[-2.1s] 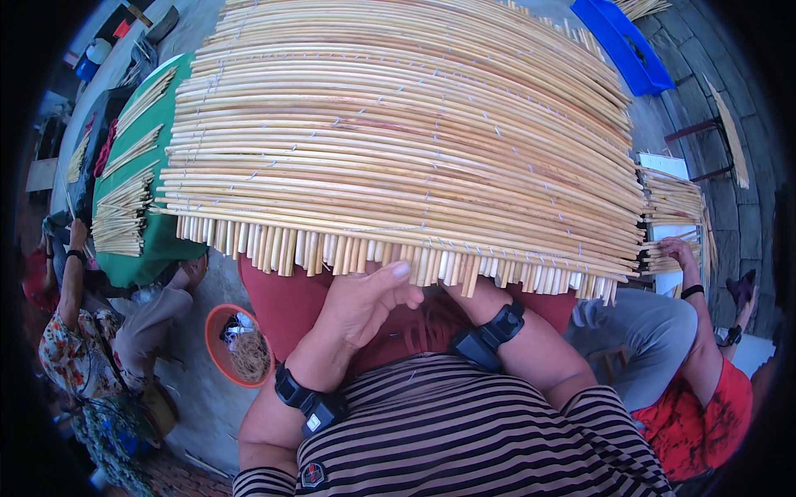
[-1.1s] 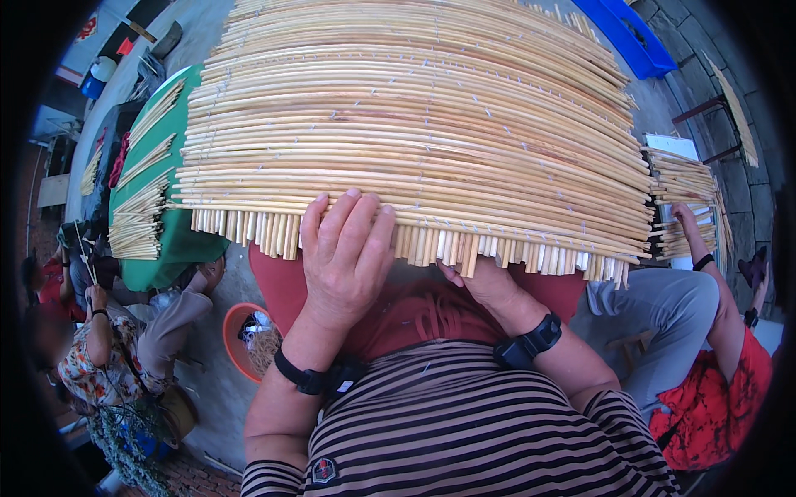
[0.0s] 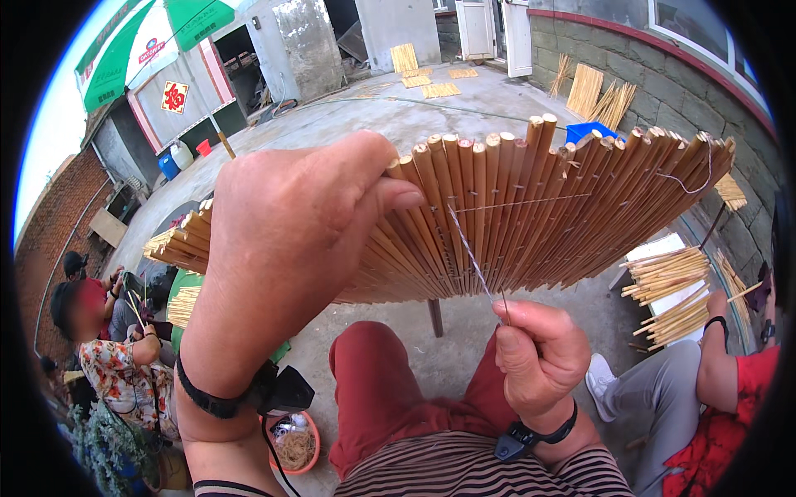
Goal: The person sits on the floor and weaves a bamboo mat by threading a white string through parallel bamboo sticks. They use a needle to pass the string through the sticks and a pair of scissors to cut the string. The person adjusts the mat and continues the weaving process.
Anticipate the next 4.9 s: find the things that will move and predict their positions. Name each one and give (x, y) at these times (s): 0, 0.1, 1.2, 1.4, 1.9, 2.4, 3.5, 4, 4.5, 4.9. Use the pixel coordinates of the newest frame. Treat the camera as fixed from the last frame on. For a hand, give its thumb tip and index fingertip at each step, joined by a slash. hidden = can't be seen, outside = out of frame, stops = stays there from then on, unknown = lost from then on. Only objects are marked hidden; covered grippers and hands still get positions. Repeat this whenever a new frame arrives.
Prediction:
bamboo stick mat: (460, 224) (442, 245) (422, 284) (418, 293) (409, 287) (406, 285) (406, 294) (414, 311) (409, 322) (403, 325)
needle with white string: (483, 276) (454, 303) (418, 296) (418, 301) (405, 291) (405, 288) (411, 300) (410, 328) hidden hidden
left hand: (382, 195)/(368, 176) (385, 212)/(365, 197) (397, 268)/(389, 265) (392, 278)/(386, 277) (388, 265)/(384, 267) (387, 266)/(382, 266) (386, 283)/(384, 275) (382, 325)/(379, 312) (379, 346)/(379, 329) (380, 346)/(378, 337)
right hand: (490, 330)/(500, 305) (467, 318)/(471, 285) (425, 311)/(420, 286) (426, 311)/(422, 292) (409, 301)/(406, 287) (408, 297)/(405, 281) (418, 296)/(412, 290) (410, 336)/(403, 339) (410, 377)/(408, 381) (433, 369)/(432, 353)

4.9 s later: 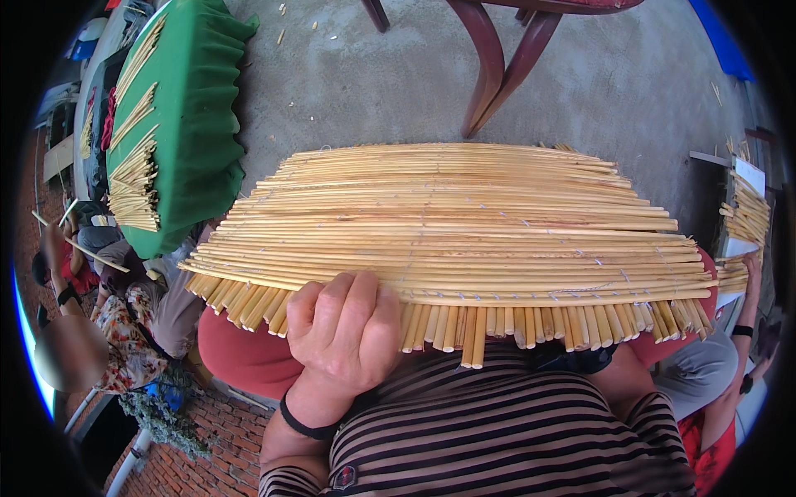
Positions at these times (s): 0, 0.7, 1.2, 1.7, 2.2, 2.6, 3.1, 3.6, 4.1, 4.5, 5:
bamboo stick mat: (442, 236) (453, 238) (535, 179) (545, 175) (531, 171) (541, 177) (557, 175) (560, 180) (567, 186) (572, 191) (571, 194)
needle with white string: hidden hidden (604, 256) (549, 212) (520, 188) (513, 189) (497, 164) (501, 170) (504, 179) stops
left hand: (390, 307)/(384, 291) (324, 297)/(350, 250) (441, 146)/(400, 141) (485, 142)/(463, 110) (477, 142)/(456, 106) (488, 149)/(468, 111) (498, 151)/(478, 129) (506, 160)/(484, 135) unknown
right hand: (494, 308)/(492, 263) (481, 291)/(466, 284) (632, 271)/(641, 281) (570, 229)/(574, 211) (546, 198)/(548, 184) (536, 196)/(540, 189) (521, 168)/(517, 173) (521, 174)/(517, 178) (528, 179)/(524, 183) unknown

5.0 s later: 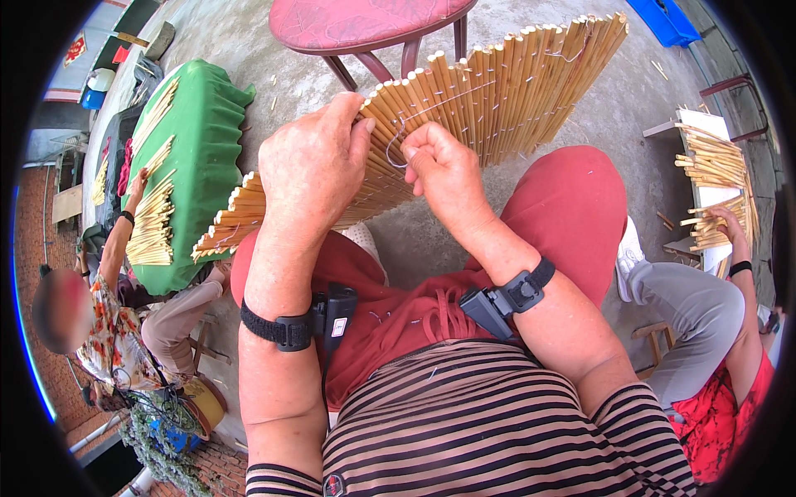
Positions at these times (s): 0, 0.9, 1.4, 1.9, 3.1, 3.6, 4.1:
bamboo stick mat: (408, 124) (391, 115) (386, 115) (389, 115) stops
needle with white string: (391, 150) (378, 144) (374, 142) (376, 143) (392, 131) (391, 131) (392, 137)
left hand: (365, 124)/(351, 114) (349, 115)/(336, 106) (348, 115)/(333, 105) (354, 128)/(333, 102) (349, 123)/(336, 106) (349, 121)/(334, 105) (360, 123)/(332, 112)
right hand: (407, 148)/(406, 152) (392, 144)/(390, 147) (388, 139)/(387, 142) (386, 146)/(386, 147) (407, 152)/(403, 131) stops

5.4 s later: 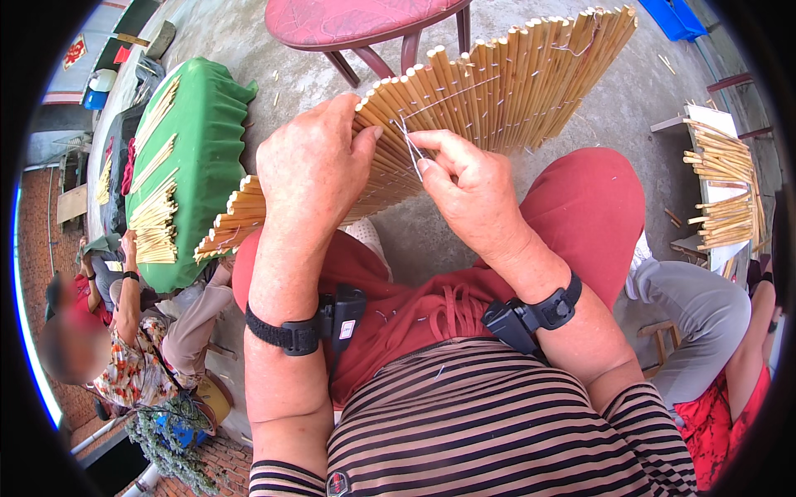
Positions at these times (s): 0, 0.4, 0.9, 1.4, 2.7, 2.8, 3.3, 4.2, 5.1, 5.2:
bamboo stick mat: (414, 124) (427, 129) (435, 193) (408, 197) (412, 191) (412, 190) (421, 149) (415, 116) (405, 123) (407, 127)
needle with white string: (412, 149) (413, 168) (431, 274) hidden hidden (435, 283) (416, 212) (383, 137) (388, 141) (404, 141)
left hand: (369, 133)/(350, 116) (374, 144)/(355, 131) (371, 247)/(381, 222) (381, 259)/(383, 230) (372, 255)/(381, 223) (370, 253)/(379, 222) (363, 188)/(358, 173) (337, 114)/(335, 98) (358, 119)/(349, 106) (359, 122)/(348, 106)
right hand: (425, 168)/(417, 145) (422, 175)/(414, 151) (433, 268)/(414, 256) (442, 263)/(429, 275) (440, 267)/(438, 268) (437, 261)/(437, 265) (427, 223)/(412, 224) (396, 158)/(392, 141) (408, 147)/(410, 147) (426, 134)/(429, 141)

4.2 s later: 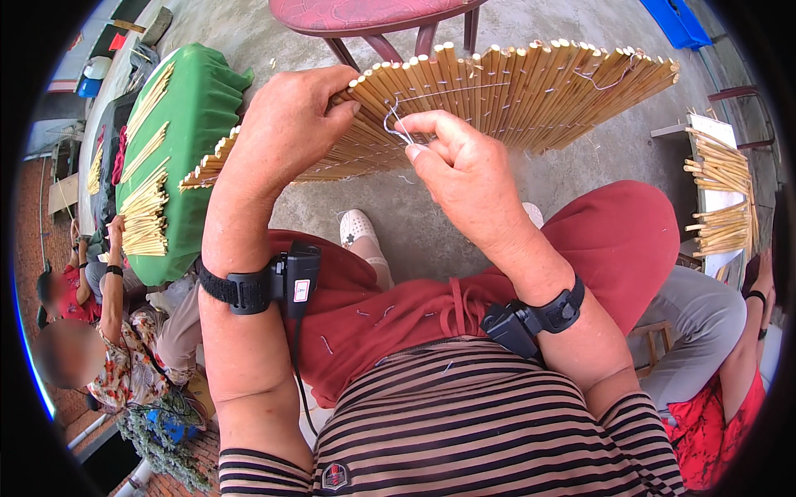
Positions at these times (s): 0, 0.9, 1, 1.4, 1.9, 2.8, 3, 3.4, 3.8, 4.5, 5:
bamboo stick mat: (429, 109) (418, 116) (420, 121) (418, 141) hidden (440, 22) (440, 22) (440, 22) (478, 30) hidden hidden
needle with white string: (398, 130) (404, 134) (422, 137) (452, 186) hidden (451, 195) (455, 204) (480, 218) (515, 208) hidden hidden
left hand: (350, 103)/(347, 85) (372, 109)/(362, 95) (372, 113)/(361, 95) (330, 137)/(313, 124) unknown
right hand: (412, 154)/(407, 135) (425, 142)/(426, 142) (447, 130)/(449, 137) (544, 187)/(533, 177) unknown

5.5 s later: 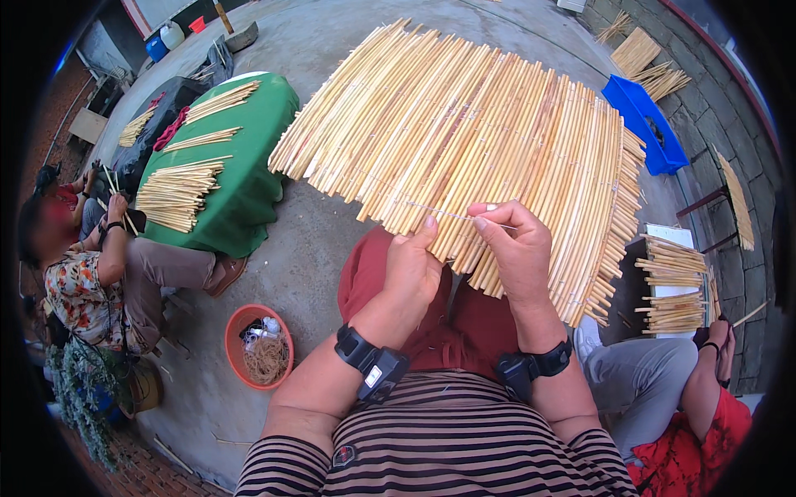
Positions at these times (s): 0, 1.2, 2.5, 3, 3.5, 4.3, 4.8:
needle with white string: (450, 215) (473, 223) (472, 233) (472, 231) (468, 231) (466, 222) (464, 236)
left hand: (430, 213)/(438, 202) (454, 219)/(461, 212) (463, 211)/(465, 208) (464, 209)/(465, 205) (456, 208)/(459, 205) (450, 193)/(464, 191) (429, 205)/(463, 209)
right hand: (478, 219)/(480, 221) (495, 233)/(499, 231) (472, 259)/(483, 259) (469, 262)/(481, 263) (462, 262)/(491, 260) (474, 248)/(490, 249) (475, 259)/(484, 255)

